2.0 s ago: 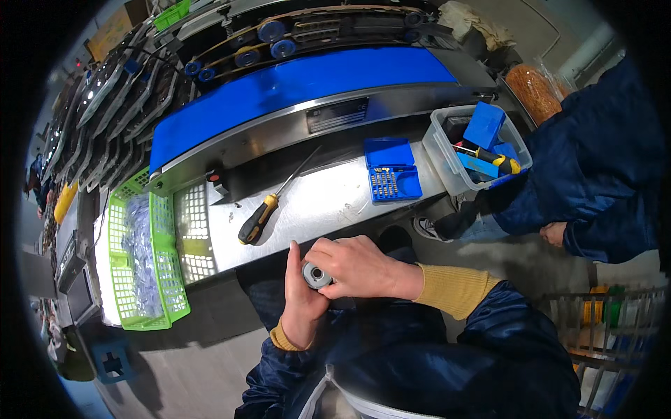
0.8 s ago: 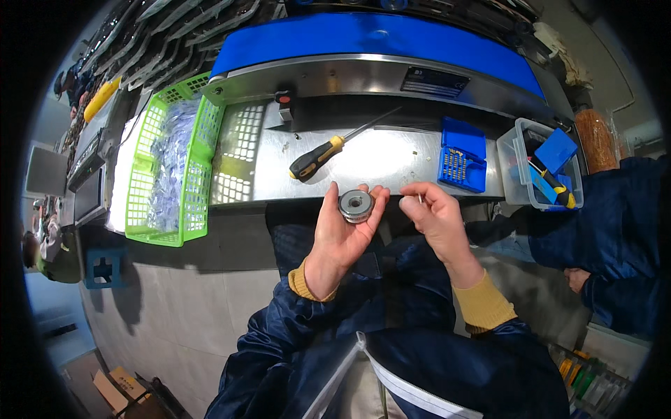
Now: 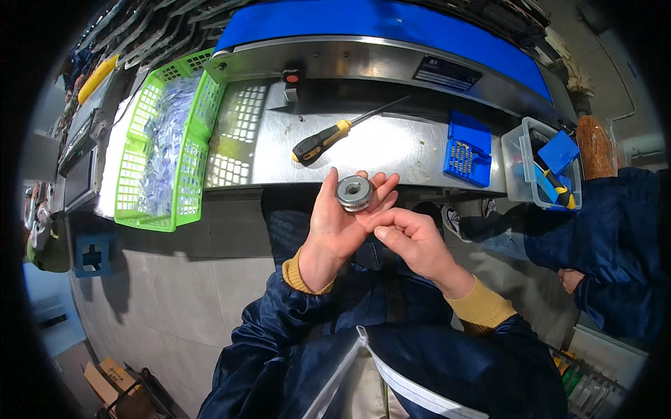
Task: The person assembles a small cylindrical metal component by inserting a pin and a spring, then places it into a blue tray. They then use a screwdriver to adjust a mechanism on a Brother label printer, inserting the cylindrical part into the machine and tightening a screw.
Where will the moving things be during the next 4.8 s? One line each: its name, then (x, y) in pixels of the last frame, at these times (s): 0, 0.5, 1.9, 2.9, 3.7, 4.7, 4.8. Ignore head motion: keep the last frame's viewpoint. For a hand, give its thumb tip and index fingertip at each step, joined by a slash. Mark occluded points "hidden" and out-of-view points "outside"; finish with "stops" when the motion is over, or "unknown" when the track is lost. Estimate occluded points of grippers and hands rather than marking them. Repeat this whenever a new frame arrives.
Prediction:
round silver metal wheel: (353, 192) (354, 192) (365, 208) (346, 222) (364, 212) (355, 189) (352, 190)
flat grey metal key tool: hidden hidden (382, 208) hidden (365, 212) (406, 199) (398, 201)
left hand: (331, 173)/(364, 175) (334, 171)/(369, 174) (340, 176)/(371, 194) (353, 190)/(369, 205) (350, 186)/(372, 198) (333, 165)/(363, 170) (327, 164)/(364, 174)
right hand: (377, 230)/(365, 223) (372, 227)/(356, 221) (389, 219)/(389, 202) (378, 222)/(383, 214) (372, 220)/(373, 205) (390, 211)/(388, 186) (373, 218)/(377, 181)

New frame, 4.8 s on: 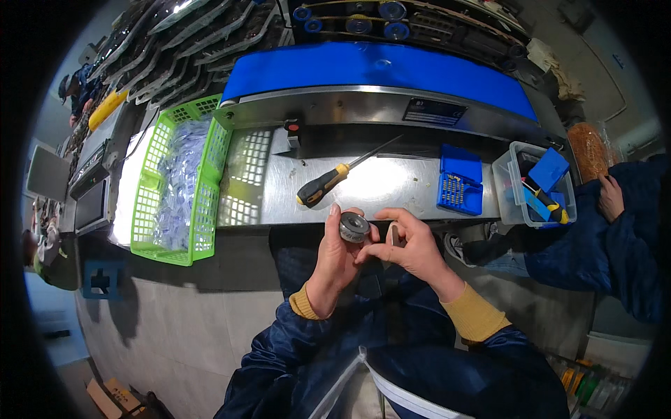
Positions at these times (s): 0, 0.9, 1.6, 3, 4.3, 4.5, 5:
round silver metal wheel: (354, 226) (367, 235) (341, 231) (646, 159) stops
flat grey metal key tool: (394, 236) (399, 233) (407, 234) (385, 237) (376, 244) stops
left hand: (329, 205)/(362, 213) (347, 215)/(375, 211) (325, 209)/(349, 206) (333, 220)/(364, 218) (334, 242)/(345, 247) (334, 243)/(345, 247) (339, 244)/(349, 248)
right hand: (372, 252)/(375, 219) (379, 253)/(377, 208) (407, 240)/(400, 211) (385, 246)/(378, 226) (376, 249)/(370, 230) stops

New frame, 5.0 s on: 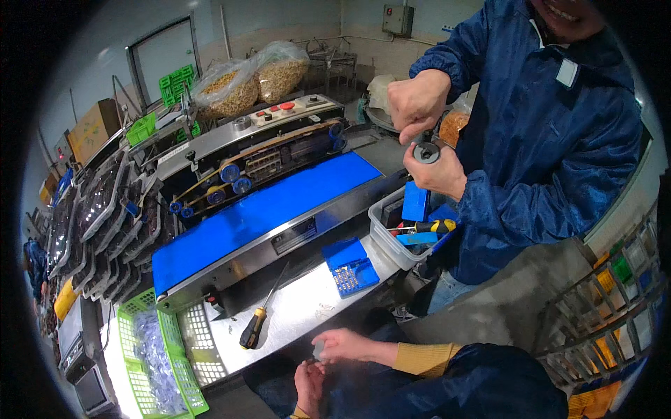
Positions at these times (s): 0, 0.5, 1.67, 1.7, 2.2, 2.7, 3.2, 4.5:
round silver metal wheel: (426, 153) (426, 153) (317, 314) (311, 318) (291, 349) (279, 361) (267, 366) (280, 362)
flat grey metal key tool: (319, 349) (332, 342) (373, 333) (374, 329) (340, 327) (335, 344) (356, 334) (301, 348)
left hand: (302, 361)/(312, 360) (319, 354)/(326, 353) (314, 298)/(338, 291) (307, 302)/(332, 294) (315, 351)/(313, 328) (332, 348)/(303, 327) (321, 352)/(301, 338) (323, 338)/(295, 330)
right hand: (319, 354)/(311, 344) (330, 348)/(326, 344) (361, 346)/(358, 328) (358, 341)/(356, 319) (330, 349)/(312, 315) (322, 360)/(311, 329) (332, 323)/(325, 332) (302, 346)/(298, 337)

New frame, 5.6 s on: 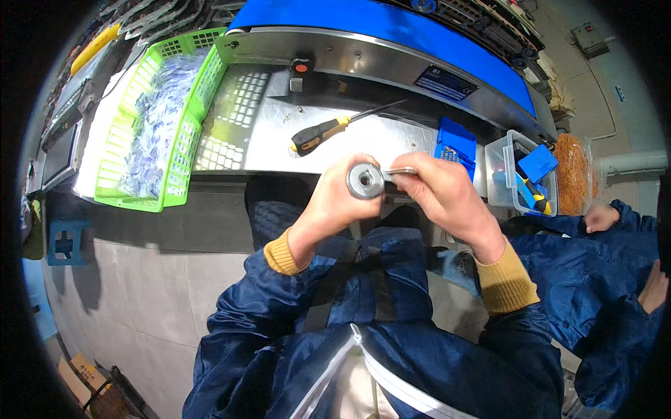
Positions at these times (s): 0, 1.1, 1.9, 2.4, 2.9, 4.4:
round silver metal wheel: (365, 180) (384, 234) (358, 225) (367, 194) (407, 185) (400, 208)
flat grey metal key tool: (399, 172) (391, 239) (366, 231) (438, 214) hidden hidden
left hand: (382, 200)/(377, 170) (393, 259)/(393, 225) (369, 238)/(362, 208) (360, 168)/(380, 180) (399, 163)/(423, 160) (378, 172)/(410, 179)
right hand: (398, 182)/(395, 169) (399, 230)/(407, 227) (374, 225)/(380, 220) (431, 220)/(427, 219) (397, 204)/(422, 168) (395, 230)/(410, 189)

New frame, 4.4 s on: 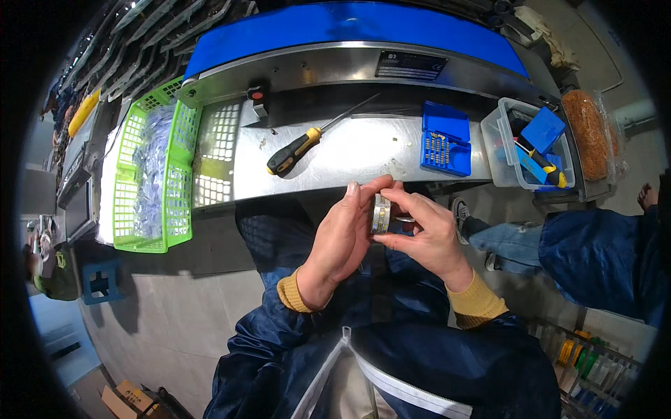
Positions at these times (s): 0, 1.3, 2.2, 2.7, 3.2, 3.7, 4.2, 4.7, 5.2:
flat grey metal key tool: hidden hidden (381, 235) (442, 216) hidden hidden hidden (415, 203) (418, 210)
tiny brass type piece: (394, 138) (394, 138) (394, 138) (394, 138) (395, 143) (396, 149) (396, 154) (396, 177) (396, 202)
left hand: (348, 181)/(390, 179) (376, 198)/(397, 209) (374, 203)/(400, 213) (388, 146)/(389, 140) (379, 148)/(380, 144) (375, 157)/(375, 152) (390, 162)/(387, 159) (389, 208)/(386, 206) (391, 199)/(391, 200)
right hand: (380, 237)/(384, 193) (405, 238)/(418, 235) (390, 237)/(385, 224) (418, 217)/(425, 217) (418, 152)/(415, 151) (412, 144)/(412, 143) (405, 152)/(403, 139) (396, 207)/(402, 188) (395, 210)/(397, 207)

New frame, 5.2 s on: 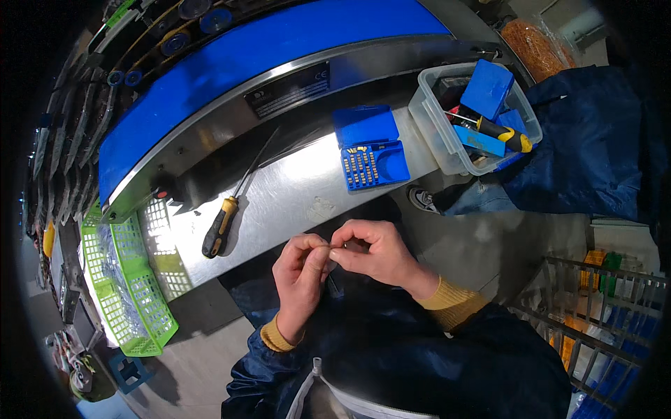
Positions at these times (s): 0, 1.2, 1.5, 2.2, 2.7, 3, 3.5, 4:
flat grey metal key tool: (356, 246) hidden hidden (371, 252) hidden hidden hidden hidden
tiny brass type piece: (330, 247) hidden hidden hidden hidden hidden (356, 249) (357, 243)
left hand: (323, 247)/(325, 246) (346, 257)/(341, 259) (343, 258)/(337, 261) (347, 244)/(344, 238) (345, 246)/(344, 231) (350, 251)/(346, 234) (348, 247)/(352, 241) (349, 244)/(359, 244)
right hand: (331, 257)/(333, 251) (389, 183)/(390, 178) (387, 182)/(385, 177) (351, 260)/(357, 247) (358, 249)/(357, 244) (364, 250)/(361, 244) (364, 249)/(364, 243) (363, 247)/(361, 238)

